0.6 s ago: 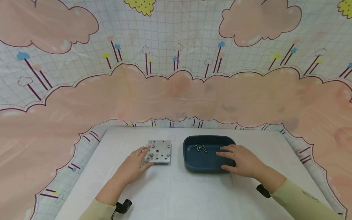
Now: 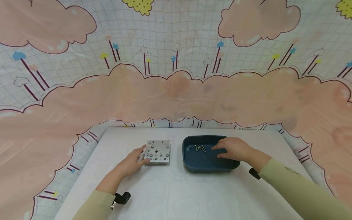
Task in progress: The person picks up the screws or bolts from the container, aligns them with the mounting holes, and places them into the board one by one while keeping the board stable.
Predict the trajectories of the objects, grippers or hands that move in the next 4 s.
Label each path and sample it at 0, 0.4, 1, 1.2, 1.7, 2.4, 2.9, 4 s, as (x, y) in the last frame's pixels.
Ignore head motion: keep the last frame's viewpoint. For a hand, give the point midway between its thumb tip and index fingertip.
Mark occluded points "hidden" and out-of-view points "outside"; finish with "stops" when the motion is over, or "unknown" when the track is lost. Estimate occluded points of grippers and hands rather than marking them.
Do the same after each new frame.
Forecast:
small metal bolt: (204, 150) (204, 150) (204, 150) (204, 150) hidden hidden hidden (194, 142)
right hand: (211, 154) (205, 149) (202, 152) (202, 152) (200, 151) (198, 152) (196, 152) (190, 143)

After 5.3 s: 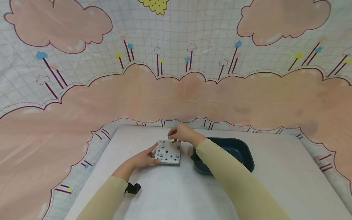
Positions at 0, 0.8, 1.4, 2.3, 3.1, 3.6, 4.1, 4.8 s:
small metal bolt: (169, 138) (163, 141) stops
right hand: (165, 138) (160, 139) (159, 142) (170, 134) (208, 145) (212, 150) (211, 152) (212, 155)

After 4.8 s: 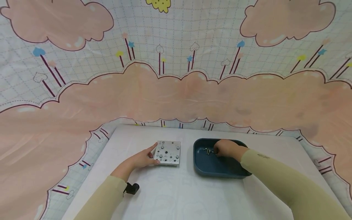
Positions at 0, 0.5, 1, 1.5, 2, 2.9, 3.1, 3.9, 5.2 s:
small metal bolt: (215, 152) (215, 152) (214, 151) (213, 150) (205, 143) (178, 139) (174, 139) (172, 142) (173, 143)
right hand: (212, 155) (212, 156) (214, 154) (210, 150) (200, 141) (173, 138) (170, 138) (169, 142) (177, 136)

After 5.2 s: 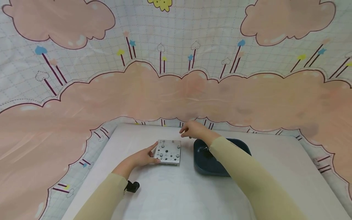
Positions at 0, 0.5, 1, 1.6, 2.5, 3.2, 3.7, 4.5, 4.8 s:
small metal bolt: (210, 150) (210, 150) (210, 150) (210, 150) (211, 149) (210, 149) (209, 148) (209, 147) (202, 143)
right hand: (177, 135) (200, 144) (210, 149) (210, 152) (210, 153) (208, 154) (208, 154) (206, 148) (198, 142)

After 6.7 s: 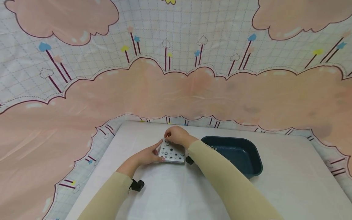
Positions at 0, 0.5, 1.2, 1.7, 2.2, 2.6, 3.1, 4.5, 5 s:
right hand: (162, 140) (161, 139) (176, 135) (208, 145) (213, 150) (213, 151) (213, 152) (213, 151) (210, 144)

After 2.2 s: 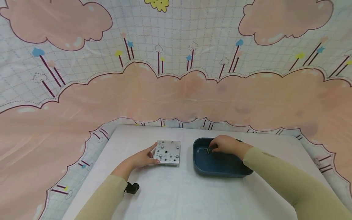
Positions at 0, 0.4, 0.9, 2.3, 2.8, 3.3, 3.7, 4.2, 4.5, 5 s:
small metal bolt: (208, 152) (208, 152) (208, 151) (210, 150) (206, 145) (195, 141) (179, 143) (167, 146) (165, 150) (165, 151)
right hand: (207, 150) (207, 152) (207, 153) (207, 151) (203, 145) (191, 142) (175, 142) (164, 146) (161, 150) (161, 152)

